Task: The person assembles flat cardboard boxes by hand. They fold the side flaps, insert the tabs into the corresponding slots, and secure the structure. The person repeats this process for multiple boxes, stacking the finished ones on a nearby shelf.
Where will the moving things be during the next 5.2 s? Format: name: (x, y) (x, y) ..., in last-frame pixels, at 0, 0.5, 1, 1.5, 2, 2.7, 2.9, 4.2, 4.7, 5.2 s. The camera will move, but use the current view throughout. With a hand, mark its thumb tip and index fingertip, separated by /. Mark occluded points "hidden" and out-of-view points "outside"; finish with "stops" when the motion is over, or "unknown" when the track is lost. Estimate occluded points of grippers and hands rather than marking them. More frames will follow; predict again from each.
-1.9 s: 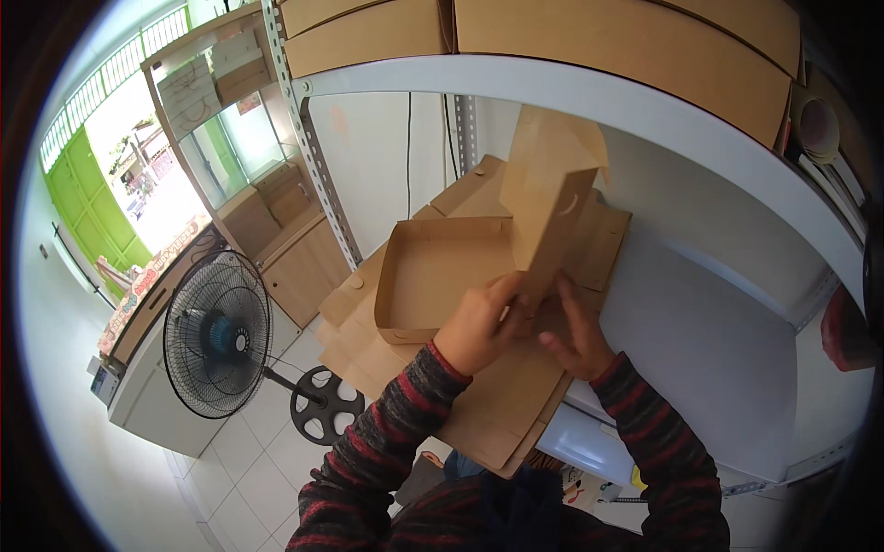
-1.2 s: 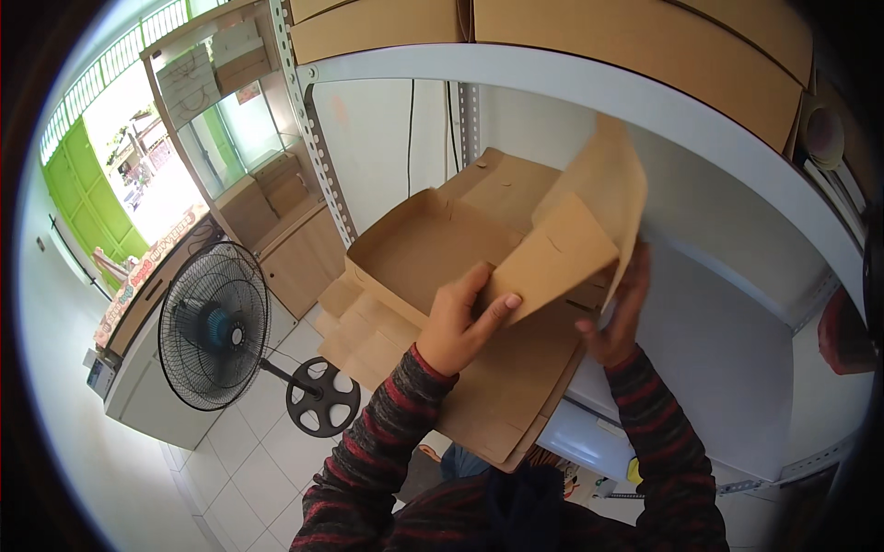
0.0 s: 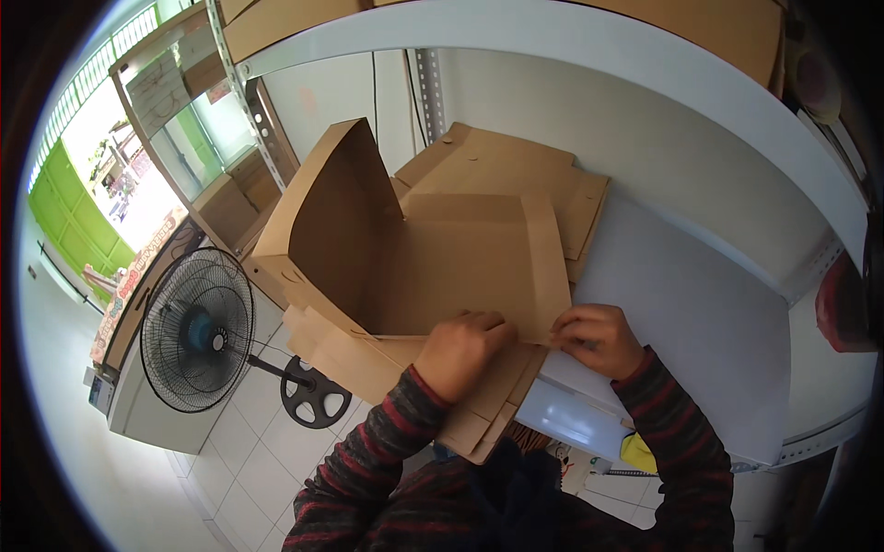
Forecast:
left hand: (497, 347)/(506, 336) (486, 350)/(503, 341) (512, 347)/(513, 333) (509, 332)/(511, 324) (516, 335)/(519, 331) (518, 340)/(525, 331) (517, 340)/(524, 329) (519, 337)/(520, 333) (532, 361)/(523, 337) (533, 357)/(515, 347)
right hand: (560, 344)/(562, 338) (559, 321)/(565, 320) (544, 350)/(552, 339) (539, 349)/(542, 344) (549, 360)/(554, 358) (550, 354)/(557, 355) (550, 354)/(557, 355) (546, 359)/(553, 359) (550, 347)/(562, 354) (550, 345)/(552, 340)

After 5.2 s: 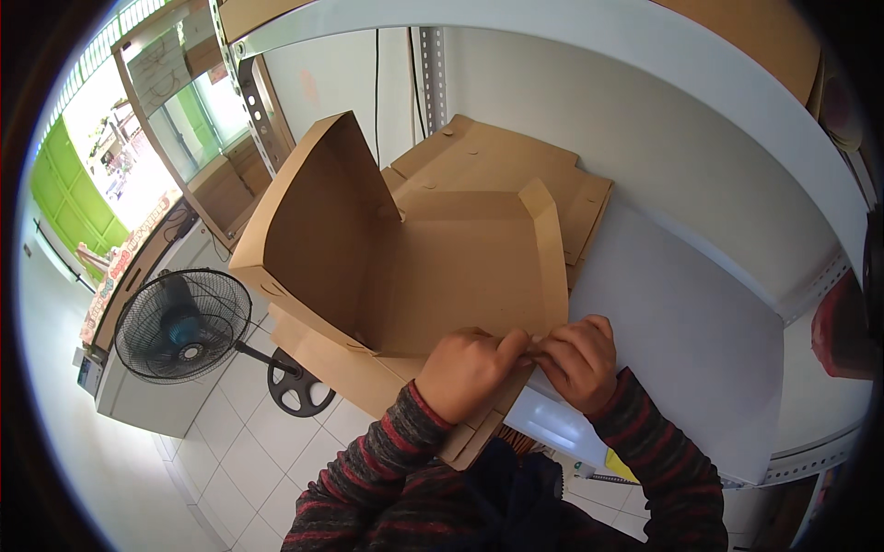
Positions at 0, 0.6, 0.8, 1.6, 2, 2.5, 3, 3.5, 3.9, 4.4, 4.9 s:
brown cardboard box with hinged lid: (401, 265) (402, 263) (402, 266) (405, 270) (475, 261) (511, 243) (483, 238) (474, 230) (475, 252) (481, 253) (485, 257)
left hand: (523, 364)/(504, 353) (511, 355)/(503, 347) (521, 357)/(517, 345) (518, 358)/(521, 352) (474, 415)/(481, 412) (339, 300)/(358, 263) (473, 393)/(464, 389) (438, 388)/(435, 386) (435, 376)/(426, 379) (464, 380)/(464, 377) (469, 385)/(475, 371)
right hand: (541, 352)/(544, 348) (538, 351)/(546, 347) (538, 351)/(546, 347) (548, 339)/(565, 290) (667, 244)/(632, 238) (597, 294)/(605, 250) (551, 365)/(563, 302) (492, 378)/(495, 362) (513, 371)/(500, 362) (504, 392)/(503, 391) (503, 394)/(508, 396)

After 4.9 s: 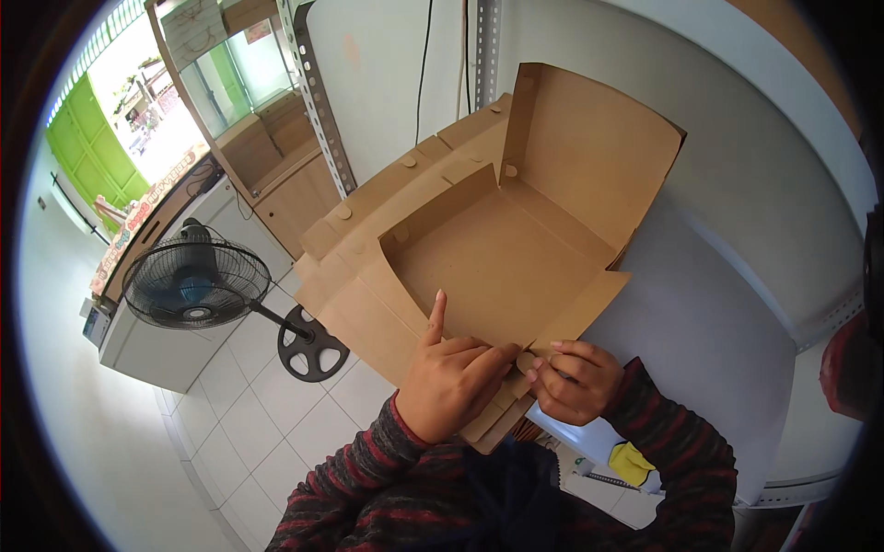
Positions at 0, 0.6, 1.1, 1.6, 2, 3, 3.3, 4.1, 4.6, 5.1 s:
brown cardboard box with hinged lid: (535, 235) (539, 236) (540, 236) (537, 238) (539, 238) (543, 239) (538, 238) (537, 228) (545, 230) (550, 252)
left hand: (503, 365)/(512, 351) (506, 369)/(513, 349) (502, 374)/(527, 348) (501, 371)/(502, 366) (504, 369)/(508, 362) (511, 370)/(510, 363) (511, 368)/(504, 363) (454, 333)/(448, 331) (445, 345)/(438, 338) (336, 273)/(335, 268)
right hand: (536, 378)/(540, 380) (536, 379)/(539, 381) (536, 376)/(539, 375) (542, 365)/(544, 363) (543, 366)/(549, 363) (528, 362)/(533, 354) (529, 368)/(533, 355) (632, 276)/(613, 250) (621, 281)/(714, 239) (698, 254)/(647, 227)

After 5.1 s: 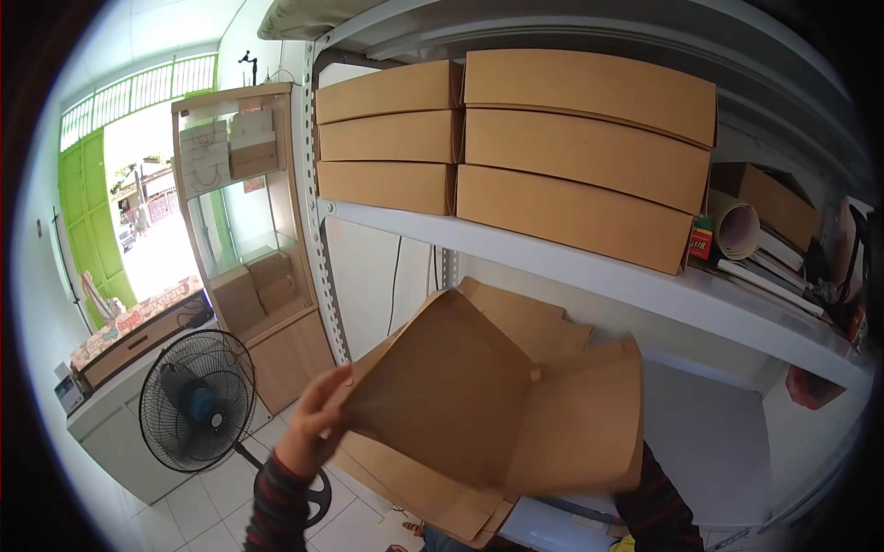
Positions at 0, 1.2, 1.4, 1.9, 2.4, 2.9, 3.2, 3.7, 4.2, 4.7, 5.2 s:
brown cardboard box with hinged lid: (504, 400) (520, 416) (512, 415) (504, 399) (502, 445) (499, 442) (491, 420) (461, 398) (461, 382) (462, 383) (467, 387)
left hand: (351, 423)/(353, 419) (453, 361)/(443, 322) (450, 402)/(454, 380) (420, 380)/(430, 374) (420, 408)/(437, 382) (436, 483)/(421, 462) (418, 443)/(408, 428) (380, 411)/(380, 403) (482, 475)/(447, 428) (467, 455)/(450, 446) (467, 458)/(459, 455)
right hand: (628, 371)/(583, 365) (600, 381)/(582, 395) (599, 379)/(577, 388) (570, 392)/(570, 385) (575, 413)/(567, 379) (561, 420)/(570, 385) (565, 406)/(573, 379) (532, 448)/(530, 405) (511, 440)/(501, 410) (488, 434)/(482, 400) (484, 442)/(478, 410)

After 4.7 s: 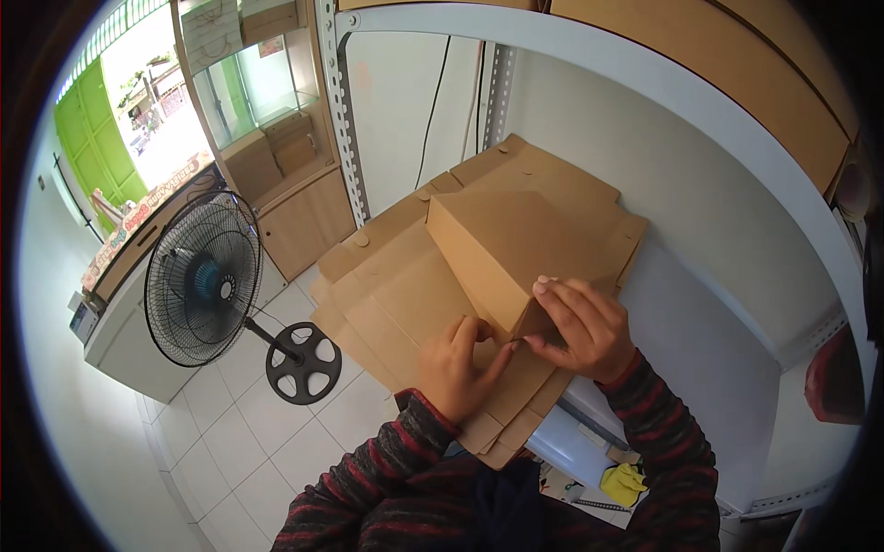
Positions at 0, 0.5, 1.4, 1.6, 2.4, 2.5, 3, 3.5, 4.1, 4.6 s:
brown cardboard box with hinged lid: (514, 255) (519, 262) (467, 251) (285, 211) outside hidden hidden hidden outside outside
left hand: (504, 348)/(486, 334) (503, 352)/(494, 346) (420, 326)/(410, 304) (258, 338)/(258, 291) unknown
right hand: (536, 327)/(540, 283) (530, 337)/(532, 295) (511, 372)/(506, 368) (509, 351)/(519, 320) (497, 356)/(492, 325) stops

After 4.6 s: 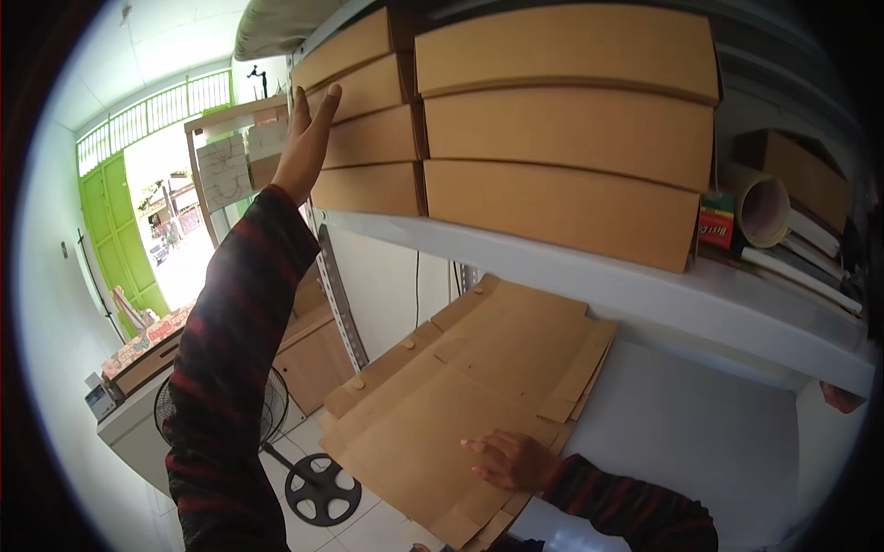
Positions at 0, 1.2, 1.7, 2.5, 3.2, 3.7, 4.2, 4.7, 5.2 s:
flat brown cardboard box blank: (472, 392) (464, 416) (473, 408) (460, 402) (475, 406) (478, 408) (467, 419) (460, 411) (468, 407)
left hand: (335, 89)/(302, 92) (355, 436)/(344, 420) (364, 450)/(357, 437) (353, 427)/(379, 413) (367, 490)/(369, 462) (393, 462)/(400, 450) (399, 490)/(383, 459) (386, 475)/(389, 436) (386, 462)/(375, 451)
right hand: (476, 470)/(465, 444) (572, 398)/(594, 371) (585, 378)/(598, 365) (603, 359)/(592, 370) (592, 373)/(592, 359) (582, 376)/(573, 364) (570, 389)/(601, 355) (513, 533)/(501, 503) (530, 512)/(526, 504)

